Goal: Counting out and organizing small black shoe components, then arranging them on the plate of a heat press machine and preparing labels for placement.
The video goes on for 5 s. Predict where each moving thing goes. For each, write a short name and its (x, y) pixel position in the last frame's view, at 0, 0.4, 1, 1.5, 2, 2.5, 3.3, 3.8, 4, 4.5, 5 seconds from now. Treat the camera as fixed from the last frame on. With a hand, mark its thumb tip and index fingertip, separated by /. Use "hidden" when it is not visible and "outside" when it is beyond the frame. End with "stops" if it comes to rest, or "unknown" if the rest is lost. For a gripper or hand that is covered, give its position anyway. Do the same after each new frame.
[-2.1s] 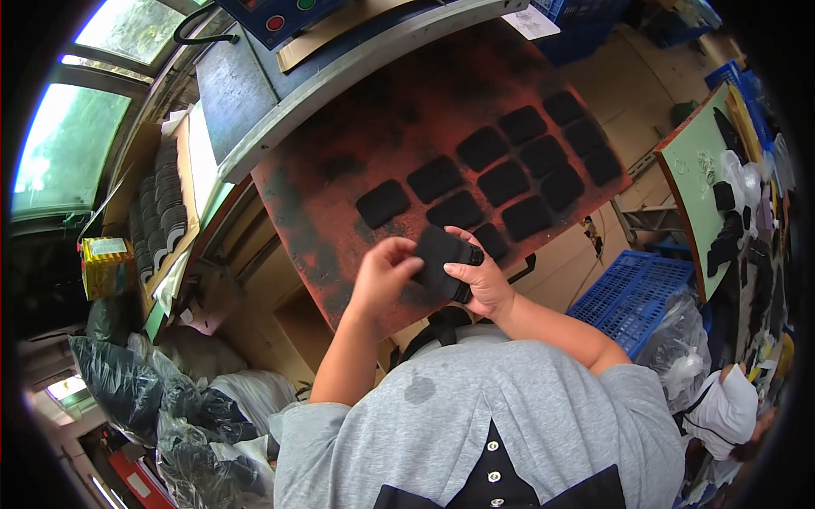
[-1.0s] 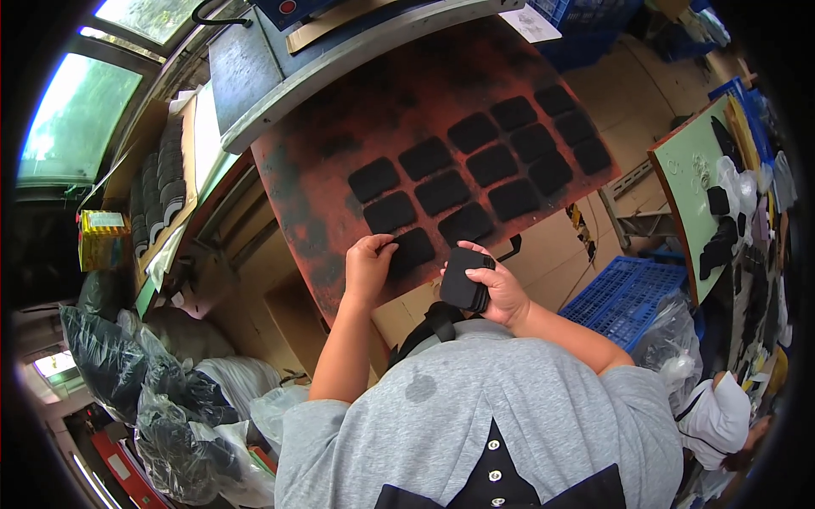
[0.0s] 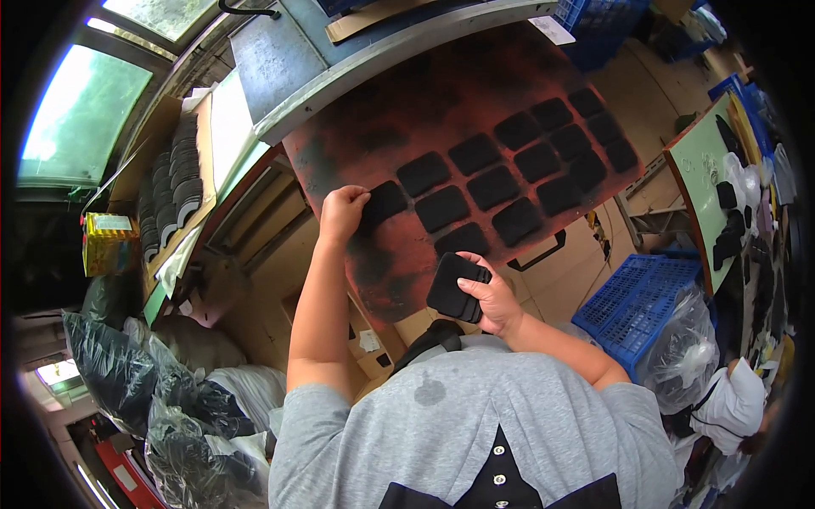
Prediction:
stack of black pads: (457, 286) (438, 271) (446, 286) (469, 298) (483, 303) (487, 305) (486, 305) (482, 306) (479, 305) (469, 302) (460, 311)
left hand: (366, 195)/(363, 193) (405, 256)/(400, 246) (389, 244)/(382, 236) (398, 264)/(392, 255) (404, 254)/(375, 236) (370, 227)/(349, 213) (382, 264)/(363, 246) (416, 288)/(403, 269) (429, 293)/(416, 277) (453, 309)/(447, 309) (335, 236)/(333, 232)
right hand: (460, 281)/(458, 255) (440, 264)/(444, 244) (446, 275)/(446, 256) (471, 276)/(469, 265) (483, 283)/(481, 270) (488, 292)/(484, 271) (488, 297)/(480, 271) (483, 302)/(476, 274) (480, 299)/(475, 273) (466, 292)/(463, 271) (459, 302)/(448, 278)

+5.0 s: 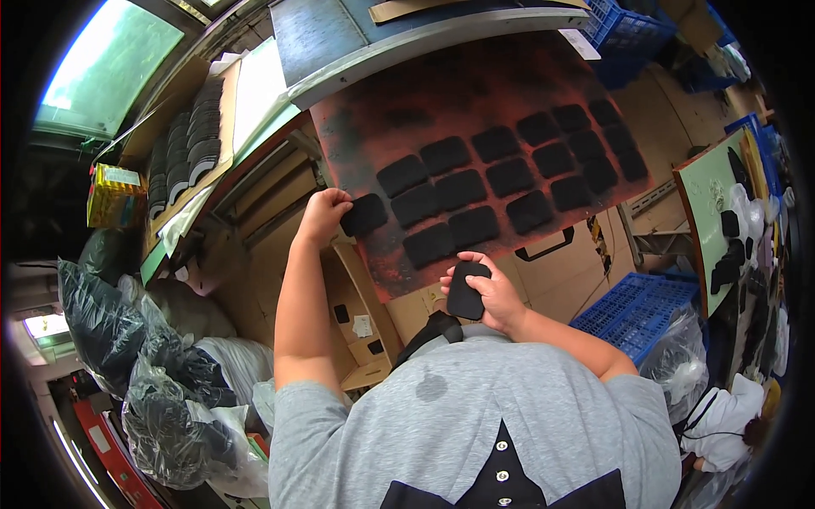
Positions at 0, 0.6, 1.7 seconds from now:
stack of black pads: (467, 290) (455, 276) (451, 277)
left hand: (351, 206)/(349, 202) (401, 248)/(395, 244) (369, 235)/(365, 229)
right hand: (468, 281)/(460, 257) (452, 266)/(449, 245) (449, 254)/(445, 243)

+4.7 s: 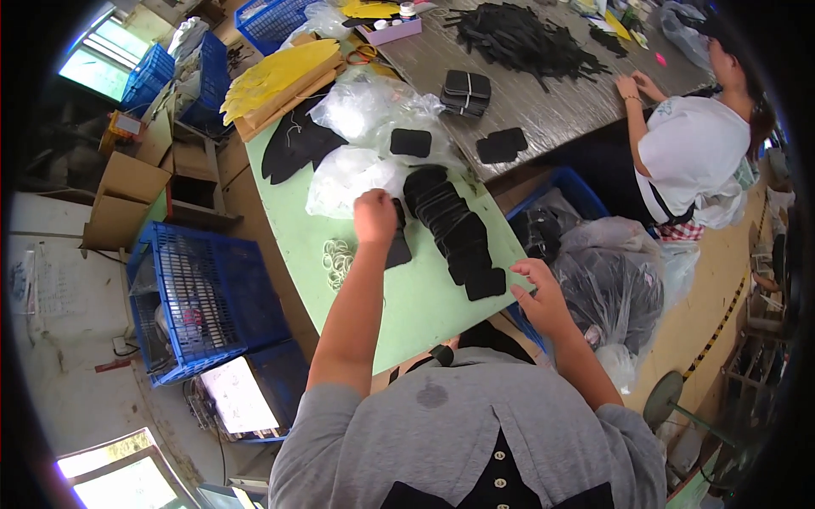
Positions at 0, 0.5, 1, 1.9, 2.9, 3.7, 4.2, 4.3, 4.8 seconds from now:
white plastic bag: (353, 181) (358, 169) (350, 176) (345, 193) (347, 205) (342, 203) stops
left hand: (381, 199)/(376, 197) (328, 149)/(330, 146) (352, 178)/(352, 175) (318, 215)/(327, 210) (315, 235)/(328, 232) (323, 219)/(324, 218) (315, 223)/(318, 218) (313, 223)/(314, 220) (316, 211)/(309, 206)
right hand: (515, 288)/(515, 270) (376, 212)/(368, 194) (395, 195)/(387, 191) (363, 177)/(343, 155) (343, 201)/(347, 199) (348, 237)/(341, 239) (351, 234)/(342, 231) (354, 227)/(345, 221) (369, 213)/(369, 213)

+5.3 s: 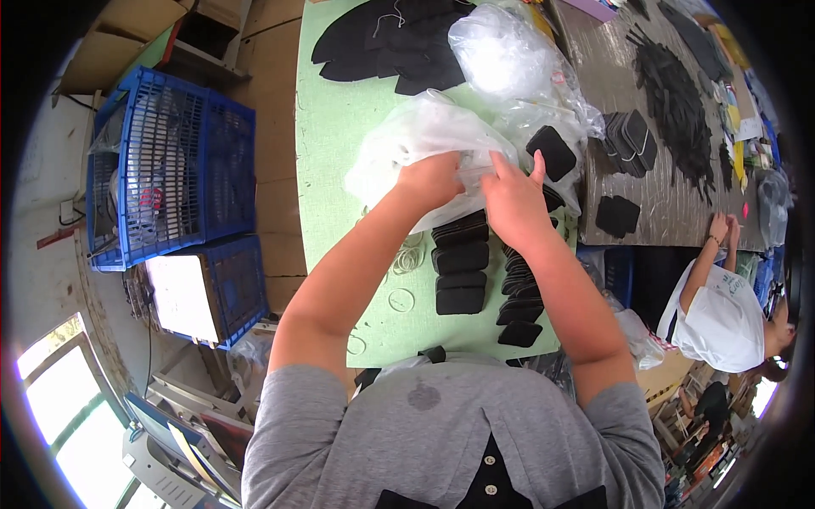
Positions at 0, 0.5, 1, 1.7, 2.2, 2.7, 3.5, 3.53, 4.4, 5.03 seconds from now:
small clear label packet: hidden hidden (426, 166) (442, 163) (441, 163) (390, 269) (424, 351) (423, 351) (437, 335) (427, 335)
left hand: (462, 190)/(450, 174) (419, 191)/(424, 184) (417, 173)/(413, 161) (425, 176)/(423, 154) (384, 155)/(378, 152) (386, 275)/(399, 275) (422, 362)/(428, 363) (421, 362)/(428, 364) (419, 338)/(428, 328) (413, 328)/(404, 328)
right hand: (496, 190)/(490, 182) (491, 196)/(485, 159) (487, 152)/(491, 155) (495, 143)/(497, 146) (447, 165)/(453, 160) (397, 291)/(414, 280) (429, 371)/(436, 365) (430, 369)/(436, 365) (433, 297)/(438, 291) (455, 272)/(440, 276)

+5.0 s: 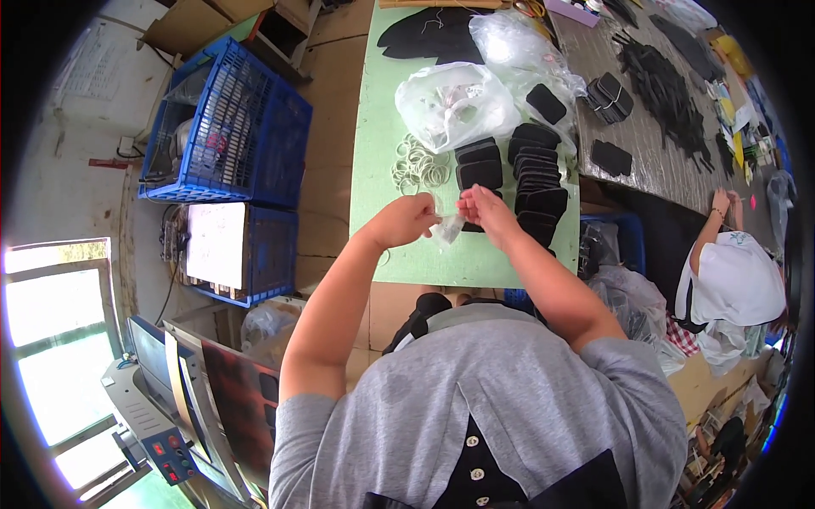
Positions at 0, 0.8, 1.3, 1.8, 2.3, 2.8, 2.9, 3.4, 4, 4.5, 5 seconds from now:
small clear label packet: (447, 229) (422, 219) (428, 217) (427, 218) (423, 233) (423, 226) (424, 224) (424, 220) (426, 217) (430, 221) (430, 225)
left hand: (435, 220)/(427, 221) (402, 220)/(403, 215) (411, 217)/(407, 214) (414, 222)/(409, 218) (411, 235)/(409, 225) (407, 226)/(404, 217) (408, 226)/(403, 219) (409, 221)/(406, 216) (408, 220)/(408, 211) (416, 224)/(417, 218) (418, 228)/(416, 225)
right hand: (473, 186)/(462, 197) (434, 198)/(423, 201) (438, 199)/(425, 201) (437, 203)/(430, 202) (436, 214)/(424, 217) (435, 215)/(427, 213) (435, 215)/(428, 212) (434, 211)/(429, 207) (436, 209)/(428, 204) (442, 208)/(439, 208) (439, 216)/(440, 213)

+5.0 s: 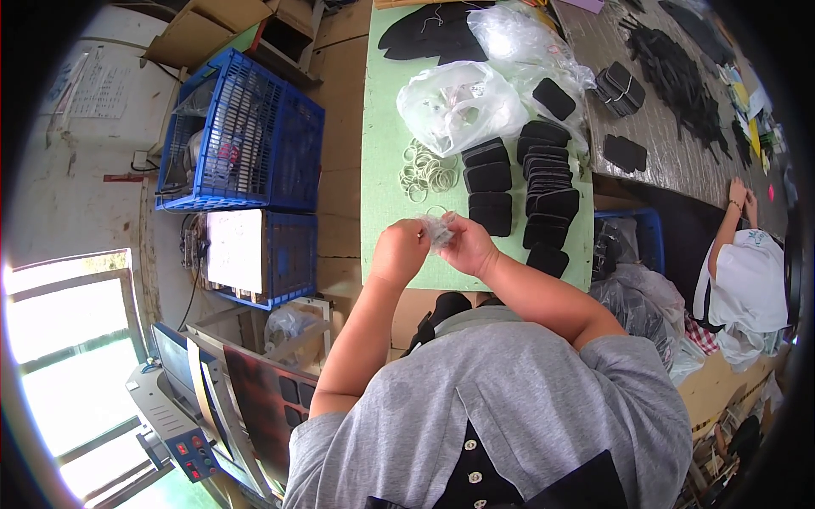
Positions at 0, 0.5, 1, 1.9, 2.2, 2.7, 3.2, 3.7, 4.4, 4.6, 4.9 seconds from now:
small clear label packet: (438, 232) (436, 234) (439, 222) (433, 197) stops
stack of small white labels: hidden hidden (391, 203) (388, 185) (415, 204) (425, 239) (412, 222) (425, 240) (401, 322) (383, 362) (361, 391)
small white label: hidden hidden hidden hidden hidden hidden hidden hidden (385, 330) (343, 390) (337, 404)
left hand: (426, 235)/(425, 231) (419, 231)/(414, 231) (384, 205)/(386, 203) (382, 194)/(382, 194) (412, 213)/(413, 212) (416, 233)/(418, 229) (400, 226)/(404, 224) (407, 243)/(411, 245) (374, 335)/(374, 335) (338, 396)/(339, 395) (331, 410)/(333, 409)
right hand: (448, 221)/(448, 219) (446, 222)/(440, 219) (449, 218)/(437, 214) (438, 214)/(434, 212) (428, 202)/(422, 207) (421, 222)/(423, 231) (425, 209)/(404, 198) (431, 227)/(417, 221) (397, 312)/(386, 299) (374, 353)/(363, 346) (348, 384)/(342, 385)

